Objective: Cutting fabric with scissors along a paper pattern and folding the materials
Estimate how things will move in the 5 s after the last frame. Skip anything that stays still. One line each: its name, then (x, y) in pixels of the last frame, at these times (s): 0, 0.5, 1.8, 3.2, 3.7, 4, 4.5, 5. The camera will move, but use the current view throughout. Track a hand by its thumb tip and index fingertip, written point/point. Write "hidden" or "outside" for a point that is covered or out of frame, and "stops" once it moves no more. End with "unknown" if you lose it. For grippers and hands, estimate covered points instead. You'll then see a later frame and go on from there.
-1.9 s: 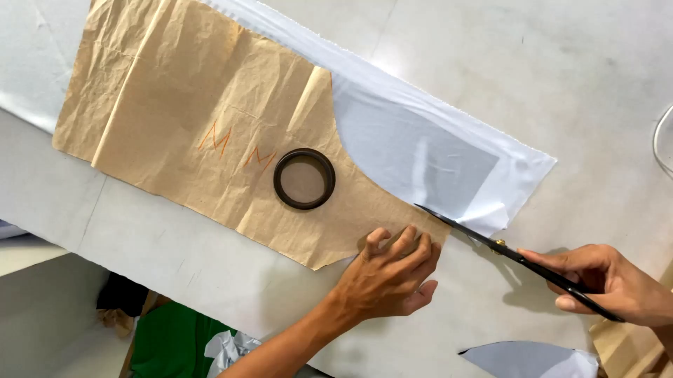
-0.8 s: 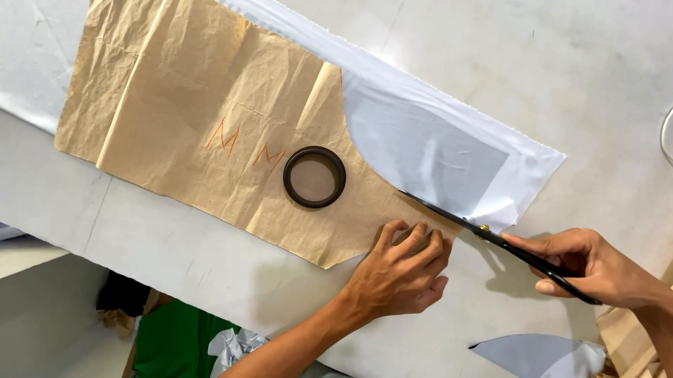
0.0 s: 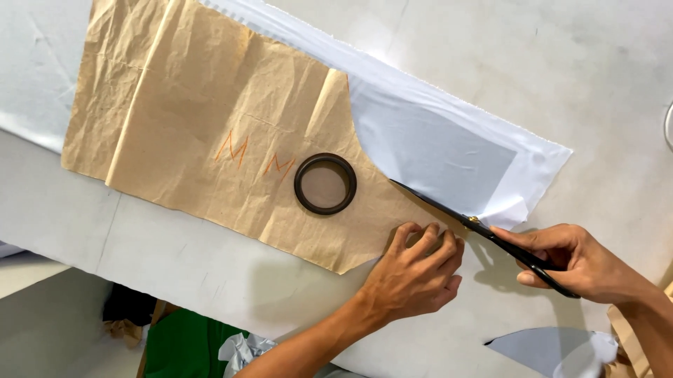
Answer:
black tailor's scissors: (489, 235) (476, 235) (454, 240) (425, 244) (410, 240) (403, 237) (397, 231) (388, 227)
left hand: (456, 272)/(455, 240) (454, 268)/(457, 236) (353, 151)/(350, 140) (350, 147)/(346, 136) (346, 158)/(345, 137) (346, 163)/(349, 135) (344, 161)/(346, 136) (339, 168)/(348, 142)
right hand: (516, 280)/(492, 230) (502, 282)/(481, 232) (468, 292)/(461, 239) (426, 297)/(431, 245) (404, 292)/(416, 240) (393, 290)/(409, 238) (384, 282)/(403, 233) (374, 278)/(393, 230)

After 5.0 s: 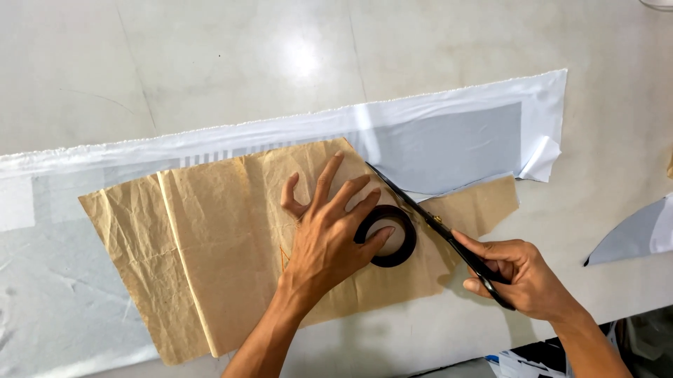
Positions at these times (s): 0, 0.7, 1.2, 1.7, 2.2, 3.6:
black tailor's scissors: (446, 233) (432, 227) (430, 226) (425, 222) (421, 216) (396, 195)
left hand: (386, 226)/(380, 200) (369, 194)/(366, 201) (346, 182)/(361, 185) (343, 184)/(358, 190) (343, 183)/(358, 191) (354, 184)/(363, 185)
right hand: (464, 285)/(452, 234) (449, 280)/(439, 229) (446, 279)/(440, 229) (440, 277)/(435, 226) (436, 269)/(429, 218) (407, 244)/(403, 197)

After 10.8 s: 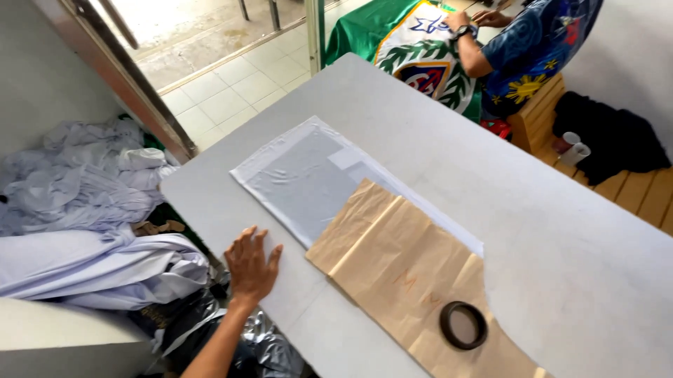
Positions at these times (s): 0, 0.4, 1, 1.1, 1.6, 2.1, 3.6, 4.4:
black tailor's scissors: hidden hidden (565, 328) (563, 322) (551, 309) (552, 315) (537, 296) (519, 283)
left hand: (281, 244)/(266, 231) (293, 243)/(266, 238) (304, 245)/(269, 230) (304, 243)/(270, 229) (301, 242)/(269, 230) (303, 242)/(271, 230) stops

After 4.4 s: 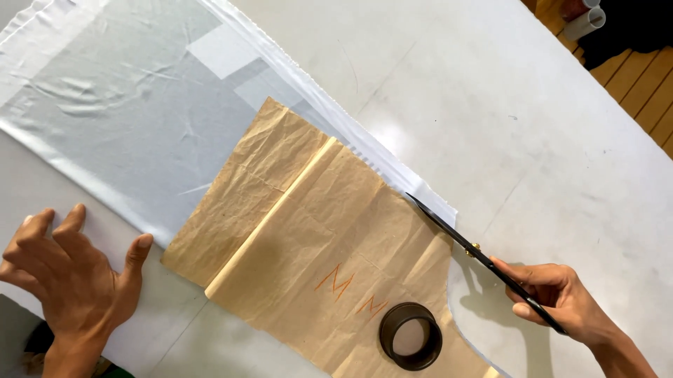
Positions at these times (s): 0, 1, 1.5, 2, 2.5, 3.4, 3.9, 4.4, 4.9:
black tailor's scissors: (486, 261) (468, 244) (462, 236) (453, 228) (441, 218) (438, 212) (424, 201) (414, 194) (409, 186)
right hand: (513, 309)/(493, 262) (494, 292)/(475, 247) (486, 282)/(469, 235) (478, 274)/(460, 228) (467, 262)/(448, 219) (462, 260)/(448, 212) (448, 247)/(432, 204) (437, 240)/(423, 197) (426, 231)/(415, 189)

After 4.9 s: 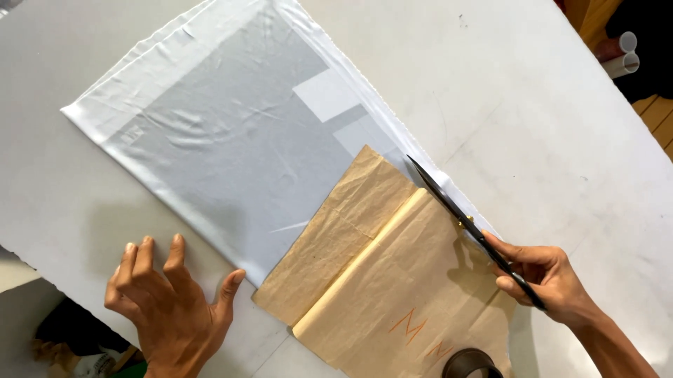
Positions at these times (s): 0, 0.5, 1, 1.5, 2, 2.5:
black tailor's scissors: (476, 232) (464, 215) (450, 197) (443, 181) (432, 171) (423, 159)
right hand: (495, 281)/(481, 235) (486, 266)/(473, 220) (472, 247)/(460, 202) (465, 230)/(451, 187) (453, 218)/(440, 174) (444, 208)/(430, 165)

